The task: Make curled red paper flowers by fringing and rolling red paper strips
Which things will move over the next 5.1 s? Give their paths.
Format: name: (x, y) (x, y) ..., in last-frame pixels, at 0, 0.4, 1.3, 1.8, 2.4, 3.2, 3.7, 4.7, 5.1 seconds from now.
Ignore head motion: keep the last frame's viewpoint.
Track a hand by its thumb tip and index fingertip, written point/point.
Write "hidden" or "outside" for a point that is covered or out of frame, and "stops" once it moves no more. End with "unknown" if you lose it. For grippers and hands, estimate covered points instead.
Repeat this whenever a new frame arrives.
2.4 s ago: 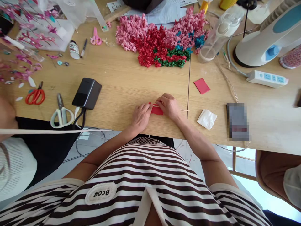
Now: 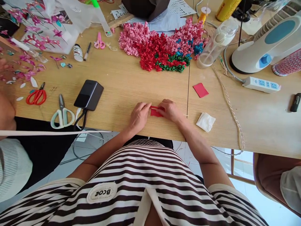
red paper strip: (156, 112) (156, 112) (155, 112) (154, 111) (152, 108) stops
thin wooden stick: (184, 116) (183, 115) (187, 115) (184, 115) (184, 122) stops
left hand: (147, 109)/(151, 103) (149, 107)/(152, 106) (149, 108)/(152, 104) (145, 106)/(149, 102) (147, 116)/(149, 115) (147, 114)/(149, 113) (146, 116)/(147, 117) (148, 111)/(148, 113) (148, 111)/(149, 112)
right hand: (158, 110)/(158, 111) (157, 109)/(158, 110) (161, 107)/(160, 109) (159, 108)/(158, 109) (151, 112)/(152, 113) stops

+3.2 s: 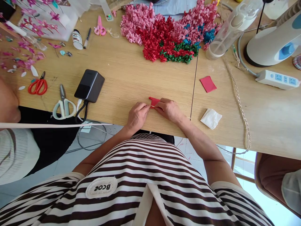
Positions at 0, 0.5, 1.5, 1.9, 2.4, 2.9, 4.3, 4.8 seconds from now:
thin wooden stick: (187, 117) (187, 117) (188, 117) (188, 117) (159, 108) (158, 108) (185, 111) (185, 109)
right hand: (155, 106)/(155, 108) (155, 106)/(156, 109) (154, 106)/(155, 108) (155, 107)/(155, 108) (156, 100)/(155, 101) (154, 99)/(151, 99) (154, 104)/(156, 107) (157, 102)/(157, 105)

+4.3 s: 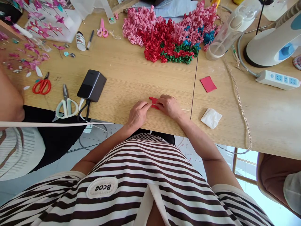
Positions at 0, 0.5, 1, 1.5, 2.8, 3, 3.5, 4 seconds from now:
left hand: (147, 107)/(152, 104) (150, 104)/(154, 102) (150, 105)/(154, 101) (150, 103)/(154, 100) (149, 99)/(154, 94) (149, 98)/(154, 93) (149, 97)/(154, 97) (152, 99)/(153, 99)
right hand: (155, 104)/(156, 106) (158, 102)/(158, 105) (159, 101)/(158, 103) (160, 99)/(158, 101) (160, 101)/(159, 102) stops

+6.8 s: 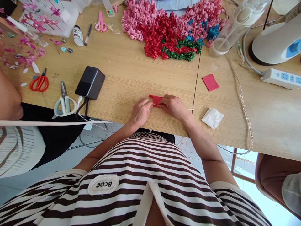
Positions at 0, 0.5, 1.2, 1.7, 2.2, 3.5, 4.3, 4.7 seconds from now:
left hand: (152, 104)/(153, 106) (153, 104)/(153, 107) (149, 104)/(155, 100) (149, 104)/(154, 100) (152, 103)/(155, 102) (151, 104)/(154, 105) (150, 106)/(151, 107) (149, 106)/(152, 107)
right hand: (160, 103)/(159, 105) (155, 100)/(153, 100) (160, 102)/(160, 106) (160, 102)/(160, 105) (157, 101)/(157, 102) (155, 104)/(156, 105) stops

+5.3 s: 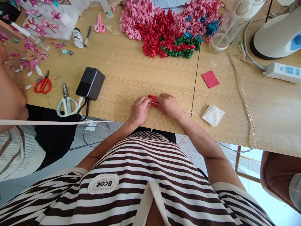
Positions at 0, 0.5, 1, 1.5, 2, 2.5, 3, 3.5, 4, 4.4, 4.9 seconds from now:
thin wooden stick: (186, 112) (186, 112) (186, 112) (186, 112) (186, 115) (192, 116) (189, 113) (187, 110) stops
right hand: (154, 102)/(156, 101) (154, 102)/(156, 102) (156, 102)/(157, 102) (154, 102)/(156, 102) (152, 101)/(152, 100) (155, 99)/(154, 99) (154, 100)/(153, 100) (153, 101)/(151, 99) (154, 100)/(152, 100) (153, 100)/(150, 98) (153, 101)/(150, 98)

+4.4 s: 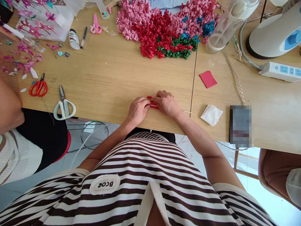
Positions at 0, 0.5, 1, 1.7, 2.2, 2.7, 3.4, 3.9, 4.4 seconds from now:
thin wooden stick: (186, 112) (186, 111) (183, 105) (187, 114) (187, 115) (187, 116) (186, 111) (185, 110) (184, 108)
right hand: (152, 101)/(149, 99) (151, 102)/(149, 99) (152, 102)/(149, 100) (151, 103)/(150, 100) (151, 103)/(151, 101) (152, 102)/(151, 102) (152, 103)/(152, 103) (154, 103)/(155, 105) (155, 101)/(156, 104)

